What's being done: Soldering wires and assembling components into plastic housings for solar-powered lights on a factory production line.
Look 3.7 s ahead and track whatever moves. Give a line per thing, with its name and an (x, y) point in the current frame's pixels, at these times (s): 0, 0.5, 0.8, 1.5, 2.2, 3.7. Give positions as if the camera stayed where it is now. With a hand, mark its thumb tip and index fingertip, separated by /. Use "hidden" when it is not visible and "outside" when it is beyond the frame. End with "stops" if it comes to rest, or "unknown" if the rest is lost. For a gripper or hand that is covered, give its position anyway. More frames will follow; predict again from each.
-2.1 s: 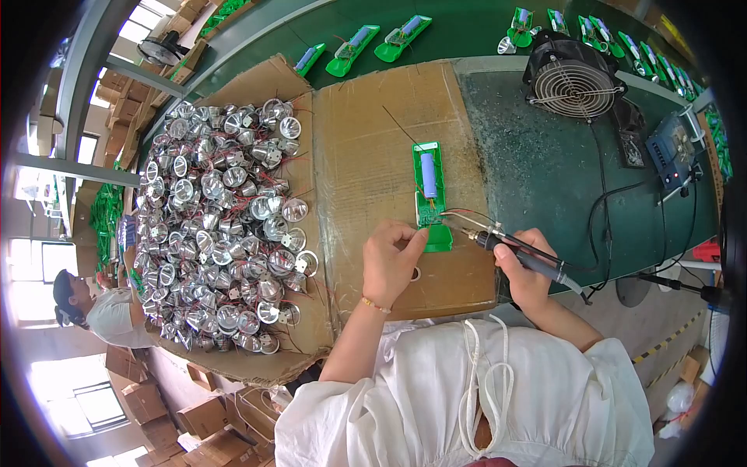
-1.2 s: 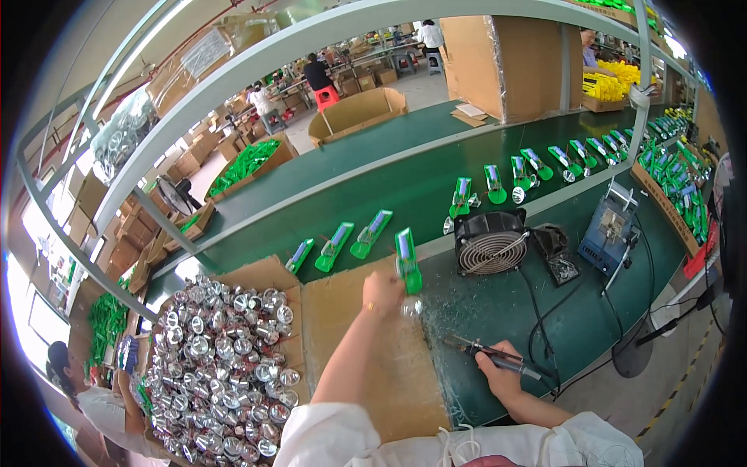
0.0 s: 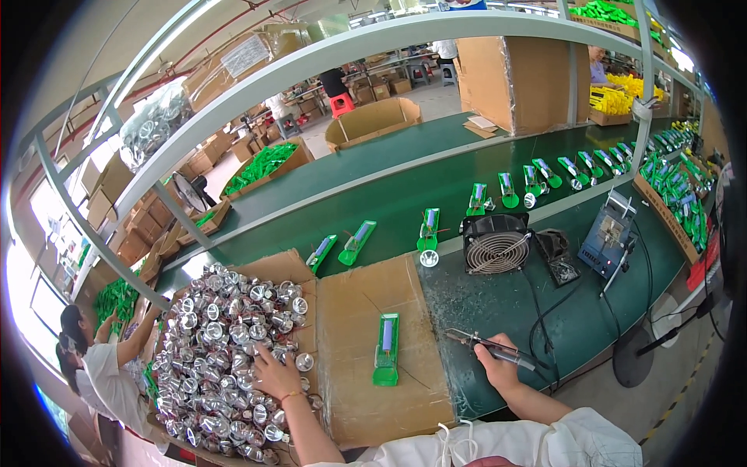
soldering iron: (496, 349) (498, 348) (498, 349) (498, 353) (457, 378) (450, 370)
silver LED reflector with wires: hidden (306, 360) (358, 382) hidden hidden hidden
left hand: (291, 357)/(258, 343) (315, 362)/(316, 359) (362, 389)/(360, 382) (351, 379)/(348, 373) (376, 369)/(374, 372) (383, 366)/(381, 370)
right hand: (477, 345)/(485, 346) (480, 344)/(486, 345) (479, 345)/(485, 346) (478, 348)/(486, 349) (436, 378)/(446, 373) (430, 368)/(440, 367)

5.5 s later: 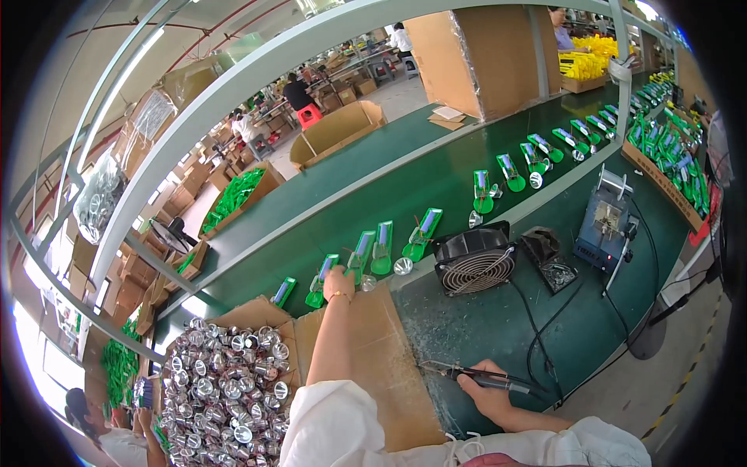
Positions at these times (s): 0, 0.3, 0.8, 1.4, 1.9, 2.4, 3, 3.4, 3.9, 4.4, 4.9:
soldering iron: (488, 378) (486, 375) (484, 371) (482, 386) (453, 404) (457, 401) (450, 405) (466, 401) (473, 401) (453, 402) (456, 397)
green housing with battery: (360, 255) (356, 295) (376, 380) stops
silver LED reflector with wires: hidden hidden (323, 397) (359, 436) (372, 434) (373, 432) (372, 433) (374, 434) (371, 433) stops
left hand: (346, 270)/(345, 267) (346, 311)/(346, 313) (333, 392)/(323, 392) (359, 410)/(358, 408) (380, 406)/(378, 410) (380, 403)/(379, 408) (379, 403)/(378, 407) (380, 403)/(378, 408) (392, 415)/(391, 411) (380, 401)/(377, 404) (382, 402)/(379, 405)
right hand: (458, 377)/(467, 375) (459, 373)/(469, 372) (464, 369)/(471, 370) (460, 384)/(470, 381) (429, 406)/(439, 401) (437, 400)/(445, 397) (426, 405)/(436, 400) (443, 399)/(452, 395) (450, 399)/(460, 395) (428, 401)/(438, 397) (430, 398)/(439, 395)

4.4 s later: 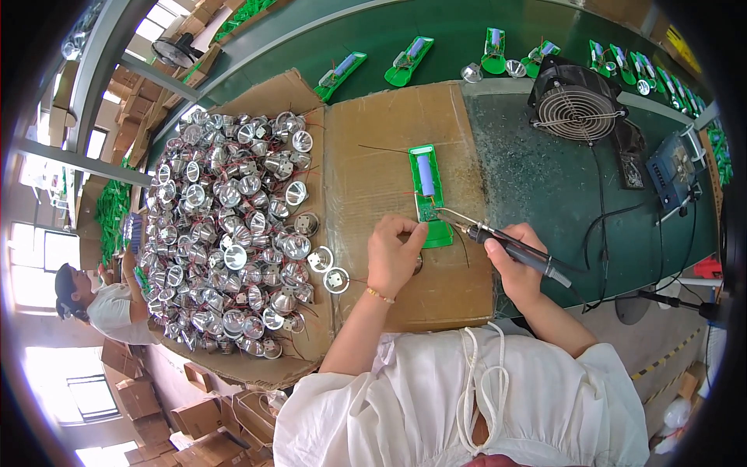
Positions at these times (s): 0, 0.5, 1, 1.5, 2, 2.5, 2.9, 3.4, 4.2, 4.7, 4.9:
soldering iron: (517, 251) (518, 246) (531, 249) (541, 244) (544, 246) (557, 240) (536, 273) (519, 273) (527, 270) (518, 263) (515, 261)
green housing with battery: (430, 195) (430, 195) (430, 195) (456, 69) (484, 44) stops
green housing with battery: (409, 61) (409, 61) (409, 61) (409, 61) (434, 84) (432, 212) stops
silver LED reflector with wires: (417, 264) (414, 264) (414, 265) (452, 110) (473, 69) stops
silver LED reflector with wires: (336, 280) (336, 280) (336, 280) (336, 278) (336, 276) (337, 274) (400, 288) hidden hidden hidden hidden
left hand: (423, 225)/(416, 229) (424, 227)/(419, 231) (420, 227)/(415, 233) (436, 89)/(432, 92) (426, 124)/(411, 121) (352, 282)/(350, 261) (400, 256)/(398, 249) (416, 238)/(411, 245) stops
right hand: (490, 240)/(500, 239) (489, 237)/(498, 238) (507, 235)/(517, 237) (519, 232)/(527, 234) (521, 232)/(528, 234) (537, 222)/(540, 226) (514, 263)/(524, 261) (492, 262)/(503, 260) (497, 258)/(509, 258) (490, 254)/(499, 255) (488, 252)/(498, 253)

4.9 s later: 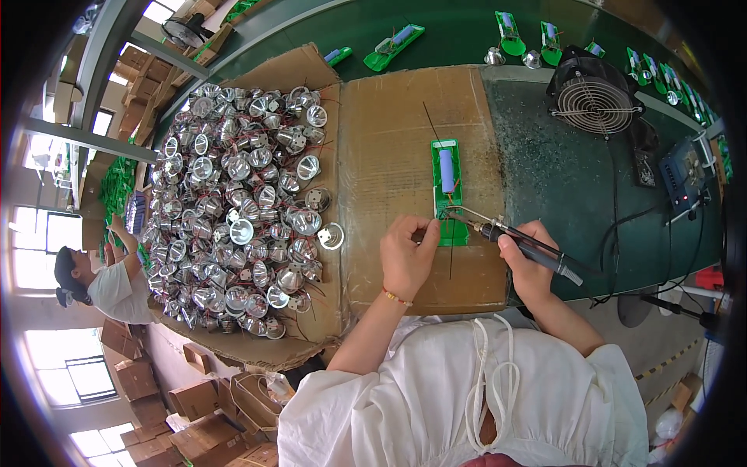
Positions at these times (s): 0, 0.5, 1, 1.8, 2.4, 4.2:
soldering iron: (529, 248) (544, 247) (552, 239) (546, 228) (555, 236) (515, 257)
green housing with battery: (449, 193) (449, 193) (470, 63) (490, 35) stops
silver LED reflector with wires: hidden hidden (462, 95) (455, 52) stops
left hand: (435, 221)/(428, 226) (433, 219)/(426, 225) (453, 75)/(443, 73) (397, 216)/(348, 191) (373, 216)/(355, 200) (415, 222)/(407, 224)
right hand: (502, 236)/(512, 238) (523, 232)/(529, 233) (527, 225)/(535, 228) (527, 214)/(533, 221) (530, 215)/(534, 221) (484, 247)/(496, 240)

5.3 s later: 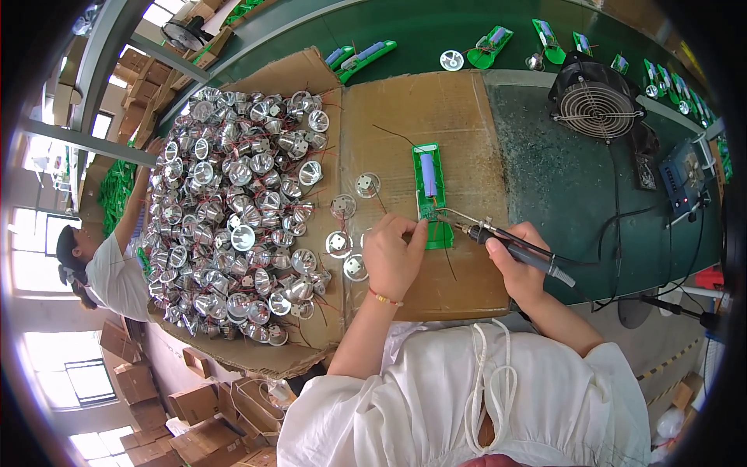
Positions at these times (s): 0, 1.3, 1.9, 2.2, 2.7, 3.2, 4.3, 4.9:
soldering iron: (519, 250) (517, 247) (557, 239) (553, 240) (566, 222) (570, 231) (583, 223) (564, 193)
green housing with battery: (432, 195) (432, 195) (435, 176) (433, 42) (398, 46) stops
left hand: (423, 221)/(415, 231) (422, 221)/(414, 231) (424, 206)/(415, 213) (435, 48)/(427, 56) (187, 456)/(401, 430) outside (196, 437)/(251, 425) (196, 384)/(249, 392)
right hand: (491, 240)/(502, 240) (489, 238)/(498, 238) (537, 228)/(546, 233) (530, 225)/(539, 227) (552, 211)/(553, 212) (553, 215)/(555, 216) (570, 212)/(567, 209) (564, 212)/(569, 201)

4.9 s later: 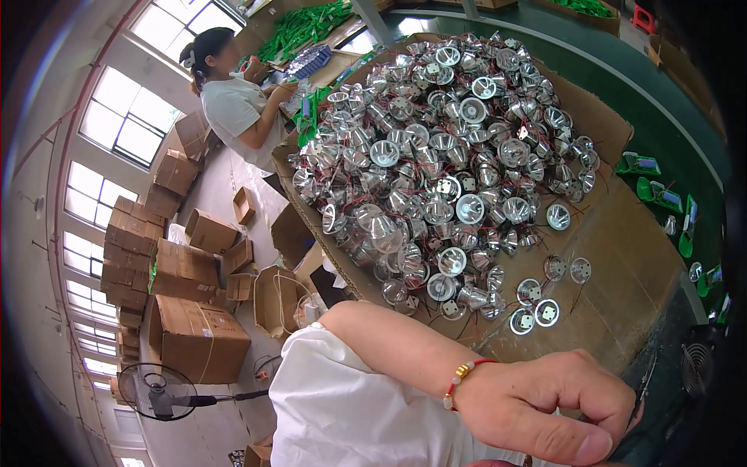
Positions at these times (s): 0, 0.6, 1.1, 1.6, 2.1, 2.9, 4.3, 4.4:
soldering iron: (642, 391) (627, 412) (619, 417) (619, 417) (624, 416) (626, 409) (619, 408) (619, 411)

